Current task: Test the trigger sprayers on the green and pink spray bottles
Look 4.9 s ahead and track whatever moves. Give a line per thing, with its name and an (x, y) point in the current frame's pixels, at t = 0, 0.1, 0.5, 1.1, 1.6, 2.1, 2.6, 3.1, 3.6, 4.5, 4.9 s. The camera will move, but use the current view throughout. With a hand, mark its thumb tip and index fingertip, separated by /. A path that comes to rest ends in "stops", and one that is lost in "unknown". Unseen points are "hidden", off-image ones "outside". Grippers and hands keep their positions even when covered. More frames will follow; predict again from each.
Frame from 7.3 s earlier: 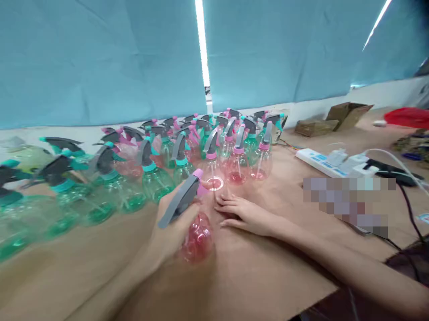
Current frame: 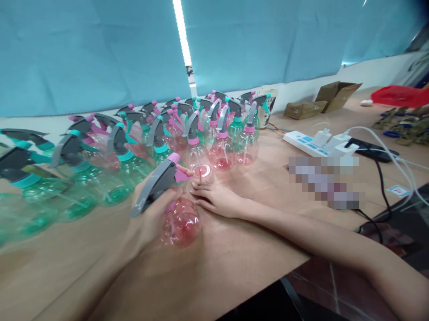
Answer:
pink spray bottle: hidden hidden (180, 214) (178, 216) (195, 208) (265, 175) (278, 143) (269, 135) (268, 142) stops
right hand: (195, 202)/(189, 196) (195, 202)/(189, 195) (195, 202)/(190, 195) (194, 199)/(189, 199) (186, 245)/(188, 193) (264, 191)/(263, 169) (275, 148)/(276, 133) (264, 139)/(266, 126) (228, 185)/(239, 187) (140, 216)/(159, 215) unknown

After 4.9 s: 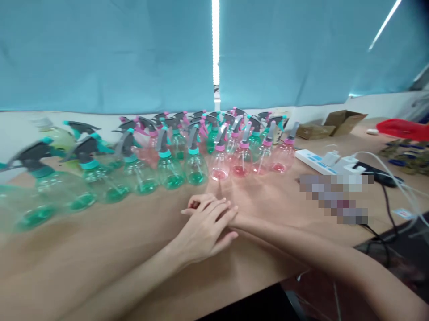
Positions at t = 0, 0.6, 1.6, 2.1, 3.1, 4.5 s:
green spray bottle: (24, 205) (24, 205) outside (158, 228) (208, 206) hidden
left hand: (235, 233)/(236, 212) outside/(4, 233) outside (153, 226)/(134, 224) (215, 176)/(216, 173) unknown

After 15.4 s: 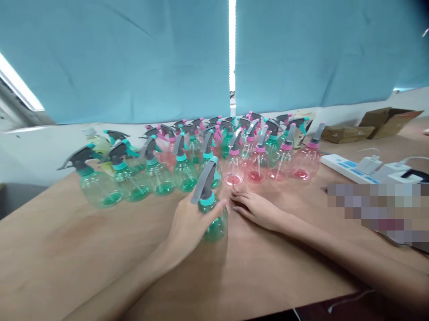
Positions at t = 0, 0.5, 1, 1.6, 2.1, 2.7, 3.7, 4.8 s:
green spray bottle: (212, 217) (89, 251) (54, 217) (71, 201) (64, 196) stops
green spray bottle: (99, 185) (99, 185) (92, 195) (97, 194) (72, 230) (145, 255) (205, 209) hidden
left hand: (222, 201)/(216, 193) (87, 226)/(87, 231) (45, 198)/(44, 202) (64, 183)/(65, 188) outside/(22, 210) (156, 218)/(160, 195) (210, 185)/(218, 172) unknown
right hand: (234, 208)/(228, 202) (172, 216)/(173, 213) (80, 205)/(98, 184) (81, 199)/(98, 179) (43, 248)/(73, 210) (122, 284)/(139, 227) (232, 218)/(224, 194) (233, 218)/(225, 197)

